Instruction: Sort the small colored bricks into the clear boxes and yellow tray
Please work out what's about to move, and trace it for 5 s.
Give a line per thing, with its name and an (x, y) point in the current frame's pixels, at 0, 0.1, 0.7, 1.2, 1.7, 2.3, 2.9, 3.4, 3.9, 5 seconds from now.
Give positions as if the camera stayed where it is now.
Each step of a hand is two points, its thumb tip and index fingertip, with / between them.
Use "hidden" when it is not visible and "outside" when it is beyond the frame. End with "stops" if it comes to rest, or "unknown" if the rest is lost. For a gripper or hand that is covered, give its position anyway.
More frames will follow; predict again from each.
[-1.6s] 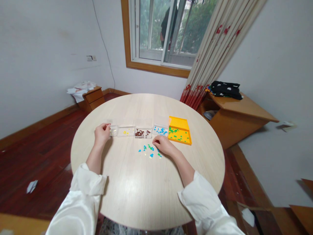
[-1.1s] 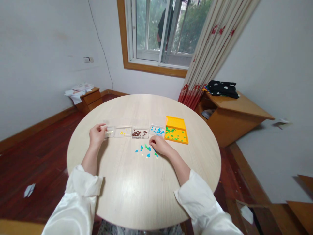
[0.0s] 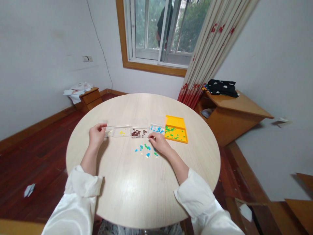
small cream brick: (149, 137) (149, 137) (144, 139) (144, 140) (123, 129) hidden hidden hidden hidden hidden
small cream brick: hidden hidden hidden hidden hidden (141, 145) (143, 139) (143, 139) (142, 139) (133, 133)
left hand: (105, 128)/(108, 125) (106, 127)/(108, 125) (143, 141)/(143, 139) (144, 141)/(144, 141) (123, 130)/(124, 130) (108, 129)/(109, 129) (109, 129)/(109, 128) (143, 141)/(143, 139) (142, 140)/(142, 141) (132, 133)/(134, 133)
right hand: (150, 139)/(148, 140) (151, 139)/(148, 139) (146, 139)/(147, 139) (145, 140)/(146, 140) (142, 145)/(139, 146) (142, 145)/(141, 147) (143, 140)/(143, 143) (143, 138)/(142, 142) (143, 139)/(141, 142) (141, 158)/(140, 153)

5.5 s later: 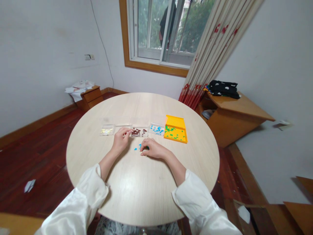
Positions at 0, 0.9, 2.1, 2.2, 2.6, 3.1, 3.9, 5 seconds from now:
small cream brick: (131, 131) (108, 125) hidden hidden hidden hidden hidden hidden
small cream brick: (141, 153) (141, 153) (142, 138) (143, 137) (130, 133) (121, 129) (118, 127) hidden
small cream brick: (146, 156) (146, 156) (146, 156) (146, 156) (146, 156) (146, 156) (144, 146) (145, 141)
left hand: (131, 131)/(134, 132) (109, 125)/(109, 125) (141, 140)/(142, 140) (141, 139)/(142, 140) (131, 133)/(130, 135) (121, 128)/(120, 130) (118, 127)/(118, 129) (123, 130)/(123, 130)
right hand: (141, 155)/(140, 153) (141, 155)/(141, 153) (142, 138)/(141, 141) (142, 138)/(141, 140) (144, 146)/(143, 146) (146, 158)/(144, 156) (145, 146)/(144, 148) (145, 141)/(147, 140)

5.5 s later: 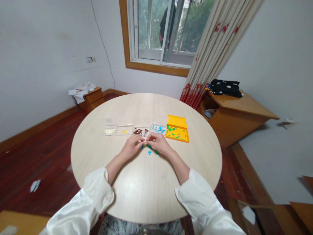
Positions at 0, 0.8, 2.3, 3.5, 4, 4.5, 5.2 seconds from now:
small cream brick: (145, 142) (114, 128) hidden hidden hidden hidden hidden
small blue brick: hidden (151, 147) (157, 131) hidden hidden hidden hidden
left hand: (145, 142)/(145, 143) (113, 128)/(114, 128) (136, 137)/(137, 138) (142, 145)/(144, 146) (143, 147)/(144, 148) (142, 146)/(144, 147) (140, 144)/(142, 144)
right hand: (145, 143)/(147, 142) (152, 150)/(150, 149) (158, 133)/(156, 133) (150, 145)/(148, 145) (150, 145)/(146, 146) (150, 148)/(147, 149) (150, 148)/(147, 147)

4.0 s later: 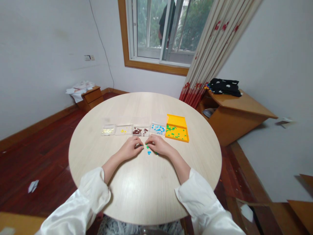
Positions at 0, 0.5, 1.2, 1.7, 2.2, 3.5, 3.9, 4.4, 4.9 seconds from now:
left hand: (143, 147)/(143, 148) (142, 146)/(143, 147) (139, 144)/(142, 144) (140, 144)/(141, 143) (141, 144)/(142, 143) (142, 142)/(143, 142) stops
right hand: (149, 145)/(145, 146) (150, 148)/(146, 149) (149, 148)/(146, 147) (149, 148)/(146, 148) (148, 149)/(145, 148) (145, 144)/(144, 144) (145, 144)/(144, 145) (142, 143)/(145, 141) (142, 142)/(145, 139)

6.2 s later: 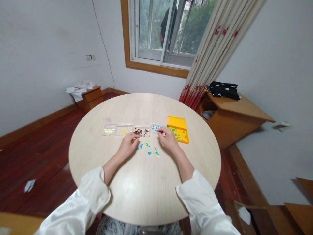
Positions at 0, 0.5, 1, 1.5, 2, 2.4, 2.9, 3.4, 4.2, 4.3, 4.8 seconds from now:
small green brick: (146, 144) (146, 143) (146, 143) (146, 142) (166, 126) (174, 127) (176, 127) (175, 128) hidden hidden hidden
left hand: (138, 139)/(140, 140) (138, 139)/(139, 139) (137, 139)/(139, 139) (137, 139)/(139, 139) (138, 139)/(139, 140) (137, 139)/(139, 139) (138, 139)/(139, 140) (138, 139)/(139, 140) (139, 141)/(138, 144) (139, 141)/(136, 146) (139, 140)/(134, 146)
right hand: (159, 133)/(156, 133) (145, 145)/(144, 144) (147, 144)/(144, 145) (147, 142)/(145, 144) (167, 128)/(165, 128) (174, 126)/(173, 127) (176, 128)/(174, 128) (176, 128)/(174, 129) (163, 131)/(160, 132) (155, 137)/(152, 138) (149, 145)/(147, 146)

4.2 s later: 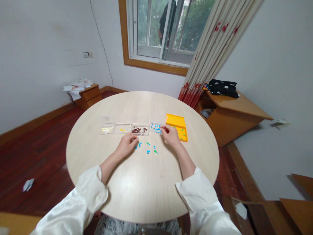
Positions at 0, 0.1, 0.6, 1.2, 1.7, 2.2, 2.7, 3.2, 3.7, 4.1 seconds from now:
small green brick: (147, 143) (147, 143) (146, 142) (150, 133) (152, 131) (171, 125) (172, 127) hidden hidden hidden
small blue brick: hidden hidden hidden (149, 145) (149, 145) (149, 145) (149, 145) (149, 143) (148, 142) (150, 136)
right hand: (162, 130)/(159, 130) (154, 136)/(151, 137) (147, 143)/(145, 144) (152, 136)/(148, 135) (154, 134)/(150, 132) (172, 126)/(169, 125) (172, 128)/(170, 127) (148, 144)/(149, 144) (148, 140)/(147, 142) (149, 135)/(149, 136)

